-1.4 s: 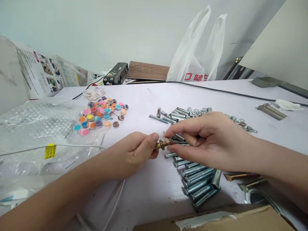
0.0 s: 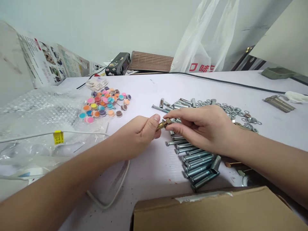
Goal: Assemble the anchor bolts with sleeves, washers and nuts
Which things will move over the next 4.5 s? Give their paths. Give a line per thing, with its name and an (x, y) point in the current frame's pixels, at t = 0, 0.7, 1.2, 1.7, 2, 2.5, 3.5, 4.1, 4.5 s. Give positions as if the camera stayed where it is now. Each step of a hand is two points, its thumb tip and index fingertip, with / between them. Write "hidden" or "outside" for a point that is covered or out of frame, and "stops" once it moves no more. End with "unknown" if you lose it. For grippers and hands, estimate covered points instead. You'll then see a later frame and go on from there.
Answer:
brass anchor bolt with sleeve and washer: (161, 126) (177, 117) (176, 124) (171, 121) (172, 122) (174, 120) (175, 129) hidden hidden
hex nut: (168, 121) (182, 113) (181, 120) (176, 116) (176, 118) (177, 115) hidden hidden hidden
left hand: (162, 115)/(151, 137) (172, 111)/(164, 130) (171, 114)/(162, 134) (167, 111)/(161, 132) (167, 110)/(162, 131) (166, 110)/(161, 131) (169, 115)/(161, 134) (169, 109)/(172, 126) (172, 113)/(172, 135)
right hand: (174, 124)/(168, 125) (181, 100)/(194, 123) (180, 105)/(188, 129) (179, 109)/(184, 125) (178, 114)/(184, 133) (178, 118)/(176, 122) (177, 122)/(175, 125) unknown

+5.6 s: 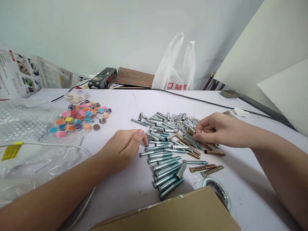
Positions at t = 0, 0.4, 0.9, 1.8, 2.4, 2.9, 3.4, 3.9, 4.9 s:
brass anchor sleeve: (192, 132) (169, 138) (204, 133) (178, 123) (161, 117) (157, 115) (158, 113) (156, 113) (126, 139)
brass anchor bolt: hidden hidden hidden (185, 142) (151, 129) (150, 128) (149, 128) (151, 128) (124, 137)
left hand: (146, 131)/(146, 144) (161, 145)/(161, 144) (156, 148)/(158, 151) (157, 148)/(161, 139) (151, 136)/(154, 144) (149, 134)/(152, 145) (148, 134)/(151, 144) (150, 134)/(152, 143) (155, 136)/(149, 139)
right hand: (192, 140)/(204, 144) (169, 150)/(175, 153) (195, 140)/(215, 144) unknown

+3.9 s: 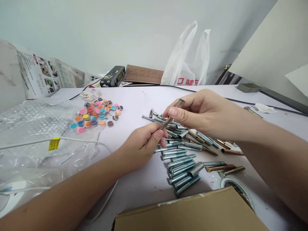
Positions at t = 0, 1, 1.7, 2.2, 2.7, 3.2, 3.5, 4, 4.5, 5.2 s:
brass anchor sleeve: (177, 108) (140, 135) (151, 134) (153, 133) (155, 131) (156, 130) hidden hidden hidden hidden
brass anchor bolt: (165, 124) (138, 133) (152, 129) (153, 128) (157, 130) (158, 129) (157, 129) (158, 131) (154, 134) (158, 137)
flat metal washer: hidden hidden (149, 129) (151, 123) (159, 127) (159, 128) (158, 129) (157, 131) (155, 134) (159, 137)
left hand: (164, 131)/(166, 139) (169, 132)/(163, 136) (173, 128)/(164, 147) (171, 132)/(168, 143) (166, 138)/(165, 140) (158, 127)/(163, 135) (160, 125)/(159, 137) (160, 132)/(154, 143) (152, 135)/(147, 142) (155, 135)/(147, 148)
right hand: (155, 109)/(173, 134) (193, 118)/(198, 120) (149, 119)/(164, 140) (149, 119)/(171, 134) unknown

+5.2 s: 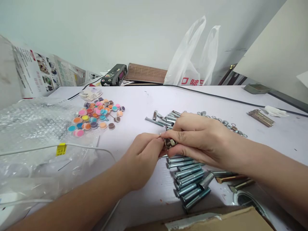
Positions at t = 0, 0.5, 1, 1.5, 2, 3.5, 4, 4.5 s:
brass anchor bolt: (165, 143) (165, 142) (162, 142) (161, 143) (162, 145) (173, 138) hidden hidden
left hand: (161, 141)/(153, 155) (161, 138)/(151, 158) (159, 137)/(149, 155) (157, 136)/(148, 154) (159, 140)/(150, 155) (163, 135)/(173, 133) (166, 130)/(168, 132) (163, 127)/(166, 131)
right hand: (167, 143)/(172, 150) (154, 145)/(191, 159) (177, 141)/(181, 152) (179, 143)/(178, 148) (180, 148)/(169, 142) (178, 137)/(173, 142) unknown

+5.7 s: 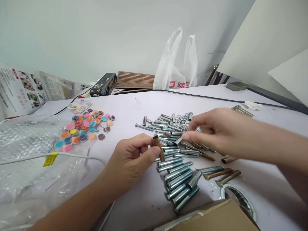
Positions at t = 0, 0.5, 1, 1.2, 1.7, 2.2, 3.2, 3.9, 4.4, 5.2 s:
brass anchor sleeve: (159, 148) (151, 141) (150, 139) (154, 138) (150, 134) (145, 131) (139, 125) (142, 125) (137, 126) (141, 136)
brass anchor bolt: hidden (205, 134) (203, 134) (208, 133) (177, 142) (165, 142) (153, 143) (142, 138) (141, 138) (142, 136)
left hand: (159, 146)/(160, 154) (151, 136)/(153, 141) (150, 134)/(150, 140) (150, 131)/(150, 138) (152, 130)/(151, 136) (146, 128)/(149, 132) (148, 130)/(146, 129) (143, 132)/(144, 127) (144, 134)/(144, 132) (146, 141)/(145, 146)
right hand: (180, 135)/(197, 144) (220, 136)/(223, 142) (223, 134)/(224, 139) (225, 130)/(223, 140) (195, 148)/(205, 155) (178, 150)/(189, 157) (158, 152)/(164, 165) (190, 121)/(189, 123) (189, 122)/(188, 123) (186, 125)/(193, 128)

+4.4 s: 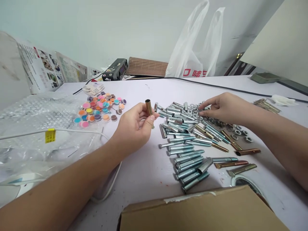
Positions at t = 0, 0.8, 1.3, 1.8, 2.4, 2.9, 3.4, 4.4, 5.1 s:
brass anchor sleeve: (149, 108) (152, 120) (152, 121) (153, 122) (153, 123) (153, 123) (155, 123) (153, 122) (158, 123)
brass anchor bolt: (152, 122) (152, 121) (152, 122) (154, 123) (154, 123) (155, 123) (156, 123) (154, 122) (159, 123)
flat metal washer: hidden hidden (151, 112) (154, 117) (154, 117) (155, 118) (157, 118) (155, 117) (166, 120)
hex nut: hidden hidden hidden (174, 106) (151, 106) (146, 114) (159, 114) (156, 114) (164, 117)
left hand: (157, 118)/(156, 115) (156, 125)/(155, 130) (155, 127)/(155, 131) (155, 126)/(155, 129) (155, 126)/(155, 130) (154, 126)/(158, 130) (156, 125)/(156, 130) (155, 127)/(157, 131) (156, 125)/(160, 129)
right hand: (201, 113)/(201, 113) (199, 114)/(205, 119) (155, 109)/(168, 117) (173, 111)/(161, 111) (153, 105)/(157, 116) (116, 98)/(152, 122) (145, 102)/(148, 112) (166, 99)/(175, 124) (164, 120)/(159, 123)

